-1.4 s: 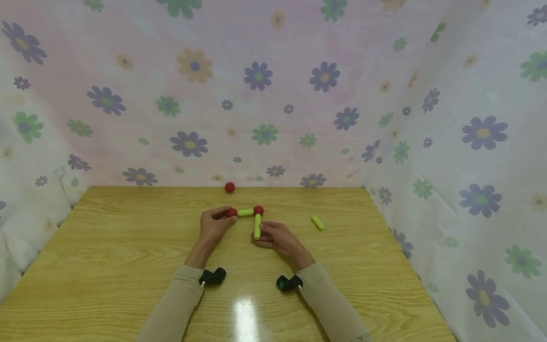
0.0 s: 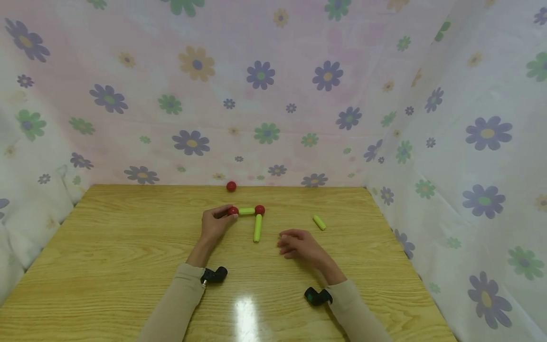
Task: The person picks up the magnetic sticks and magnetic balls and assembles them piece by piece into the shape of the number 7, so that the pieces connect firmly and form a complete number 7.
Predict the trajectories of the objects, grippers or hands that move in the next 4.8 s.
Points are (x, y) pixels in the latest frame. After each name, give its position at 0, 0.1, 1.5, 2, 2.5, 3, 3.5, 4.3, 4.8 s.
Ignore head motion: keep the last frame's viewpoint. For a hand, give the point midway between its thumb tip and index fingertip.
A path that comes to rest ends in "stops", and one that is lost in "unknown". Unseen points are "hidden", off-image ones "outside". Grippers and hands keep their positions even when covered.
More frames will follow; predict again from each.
short yellow-green magnetic stick: (320, 222) (320, 222) (319, 222) (319, 222) (316, 222) (307, 225) (289, 233) (267, 252) (266, 262)
right hand: (286, 237) (292, 234) (326, 221) (323, 224) (322, 224) (313, 226) (294, 232) (274, 253) (269, 260)

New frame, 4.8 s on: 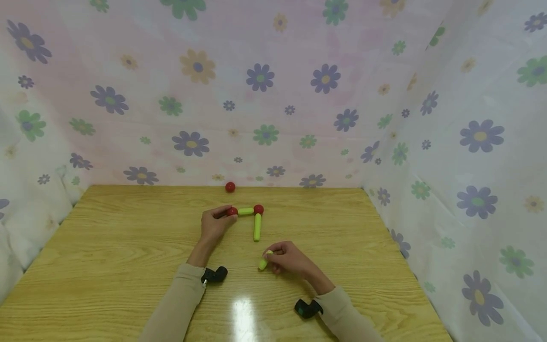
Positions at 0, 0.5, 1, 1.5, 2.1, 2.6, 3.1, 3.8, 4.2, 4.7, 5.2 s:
short yellow-green magnetic stick: (265, 261) (262, 258) (261, 262) (259, 261) (259, 258) (258, 258) (257, 253) (256, 249) stops
right hand: (268, 259) (264, 255) (262, 259) (262, 257) (262, 256) (261, 258) (260, 253) (260, 249) stops

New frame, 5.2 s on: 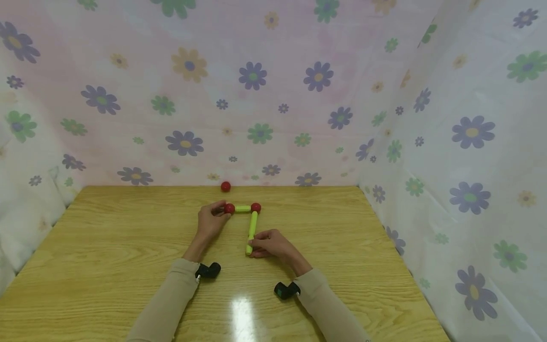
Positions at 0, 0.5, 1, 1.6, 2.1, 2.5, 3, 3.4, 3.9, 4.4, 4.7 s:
red magnetic ball: (226, 187) (226, 187) (226, 187) (226, 187) (225, 186) (217, 190) (214, 195) (210, 204) (217, 217) (224, 232) (227, 235)
left hand: (232, 208) (227, 201) (222, 189) (225, 185) (233, 184) (227, 189) (221, 194) (218, 202) (224, 218) (232, 232) (234, 235)

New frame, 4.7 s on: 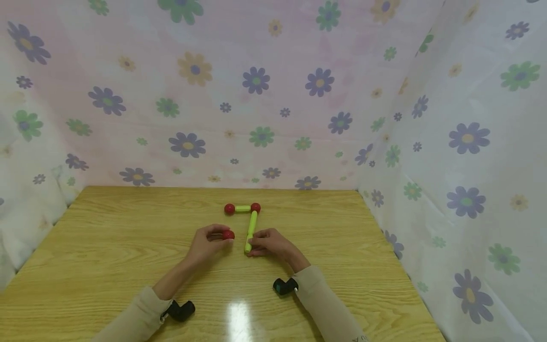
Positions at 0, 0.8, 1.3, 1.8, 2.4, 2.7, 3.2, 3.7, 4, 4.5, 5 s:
red magnetic ball: (228, 236) (237, 243) (241, 246) (242, 246) (244, 247) stops
left hand: (235, 236) (244, 244) (248, 247) stops

